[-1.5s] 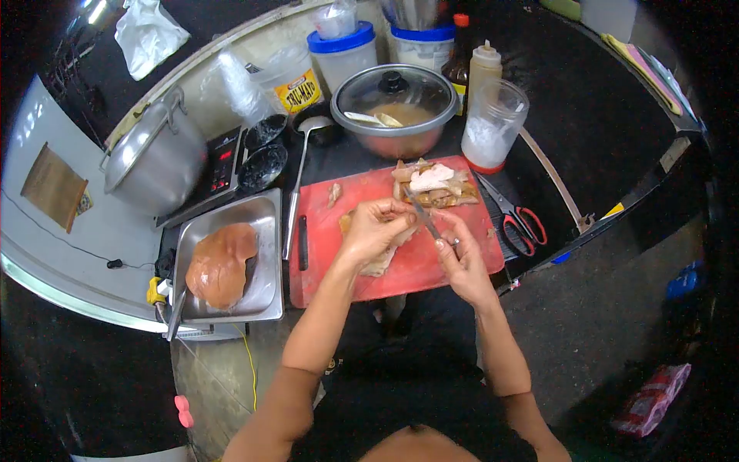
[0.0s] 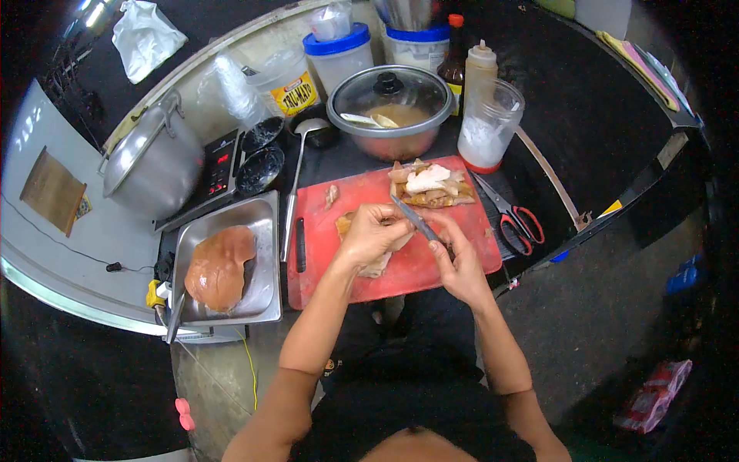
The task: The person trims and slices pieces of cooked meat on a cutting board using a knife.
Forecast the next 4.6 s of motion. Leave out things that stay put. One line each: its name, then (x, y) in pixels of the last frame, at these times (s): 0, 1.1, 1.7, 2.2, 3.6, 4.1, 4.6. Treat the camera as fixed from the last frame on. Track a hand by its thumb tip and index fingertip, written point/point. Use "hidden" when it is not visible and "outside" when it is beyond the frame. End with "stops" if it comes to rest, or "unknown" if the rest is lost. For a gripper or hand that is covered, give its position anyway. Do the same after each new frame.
small steel knife: (425, 229) (444, 216) (426, 232) (431, 229) (427, 233) (426, 235) (440, 222)
right hand: (434, 244)/(428, 214) (447, 233)/(442, 210) (435, 246)/(428, 213) (437, 241)/(431, 217) (432, 246)/(426, 217) (431, 247)/(429, 213) (443, 234)/(440, 205)

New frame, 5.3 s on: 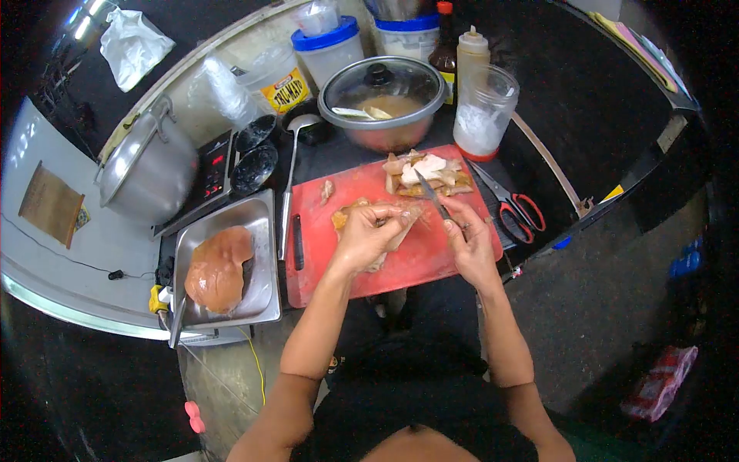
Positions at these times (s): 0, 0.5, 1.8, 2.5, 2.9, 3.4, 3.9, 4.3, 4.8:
small steel knife: (440, 208) (422, 226) (425, 225) (426, 224) (428, 221) (422, 225) (422, 230) (439, 210) (429, 224)
small piece of cooked meat: (409, 216) (400, 225) (400, 217) (401, 217) (402, 219) (397, 223) (398, 232) (406, 218) (403, 222)
right hand: (443, 225)/(437, 202) (427, 240)/(420, 213) (429, 236)/(424, 205) (430, 238)/(426, 208) (432, 233)/(427, 209) (425, 237)/(417, 209) (429, 240)/(425, 209) (440, 230)/(436, 206) (433, 234)/(427, 209)

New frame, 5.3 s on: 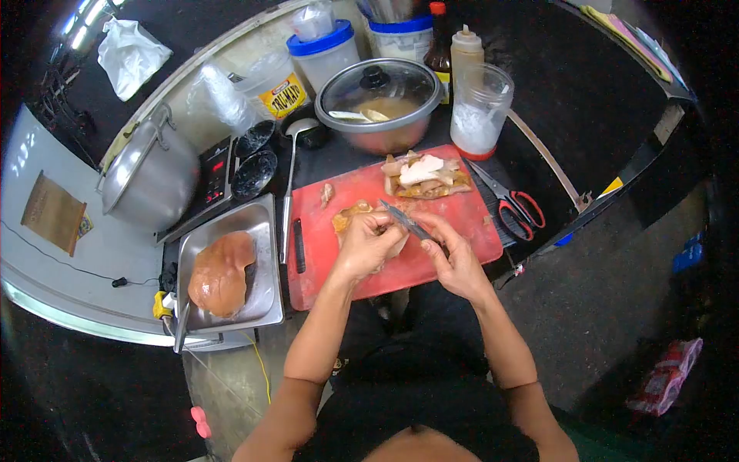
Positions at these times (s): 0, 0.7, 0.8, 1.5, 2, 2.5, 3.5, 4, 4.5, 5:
small steel knife: (419, 231) (423, 231) (427, 229) (431, 221) (412, 240) (423, 230) (416, 237) (435, 219) (426, 227) (424, 230)
left hand: (405, 226)/(412, 230) (410, 232)/(413, 226) (406, 237)/(410, 231) (395, 228)/(402, 217) (395, 241)/(401, 232) (398, 232)/(402, 220) (400, 236)/(403, 228) (403, 230)/(405, 229) stops
right hand: (424, 243)/(416, 215) (428, 245)/(422, 221) (430, 242)/(424, 219) (436, 237)/(433, 208) (421, 250)/(411, 225) (430, 243)/(424, 216) (423, 251)/(416, 214) (437, 233)/(431, 210) (430, 241)/(426, 215) (430, 242)/(424, 216)

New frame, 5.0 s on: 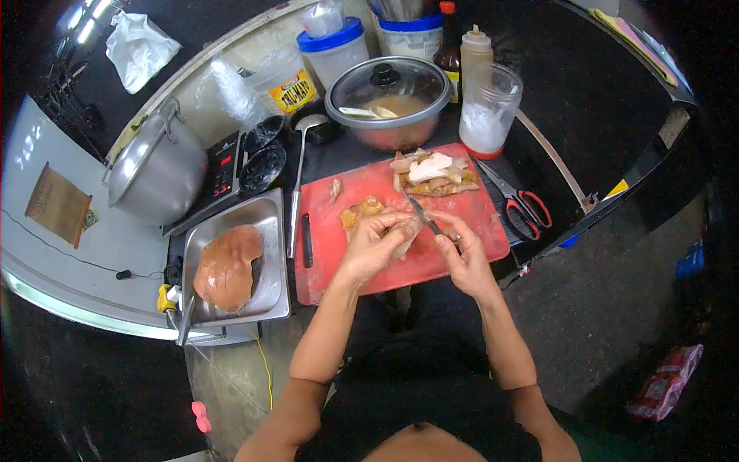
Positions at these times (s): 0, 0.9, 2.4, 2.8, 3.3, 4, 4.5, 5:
small steel knife: (433, 226) (428, 235) (496, 259) (510, 258) (510, 293) (526, 302) (540, 297) (543, 285)
small piece of cooked meat: (405, 229) (395, 222) (385, 193) stops
small meat trimmings: (493, 217) (493, 217) (493, 217) (493, 217) (493, 217) (499, 240) (497, 228) hidden
left hand: (413, 227)/(420, 226) (408, 226)/(403, 218) (404, 242)/(401, 230) (473, 235)/(467, 228) (481, 223)/(486, 215) (501, 248)/(503, 240) (500, 237)/(501, 226) (410, 225)/(418, 208)
right hand: (439, 238)/(433, 212) (434, 248)/(427, 222) (498, 271)/(507, 261) (511, 255)/(511, 264) (507, 290)/(510, 299) (524, 301)/(525, 310) (540, 294)/(539, 304) (555, 263)/(544, 249)

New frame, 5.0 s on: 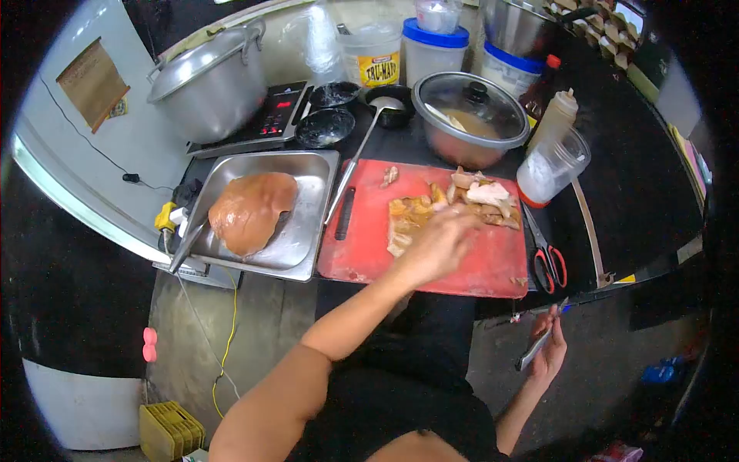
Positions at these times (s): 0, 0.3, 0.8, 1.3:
small steel knife: (543, 335) (525, 322) (488, 279) hidden
left hand: (465, 238)/(477, 226) (386, 194)/(386, 182) (389, 182)/(381, 178) (384, 185)/(375, 180)
right hand: (560, 319)/(555, 304) (546, 300)/(534, 280) (488, 283)/(487, 246) (440, 200)/(431, 178)

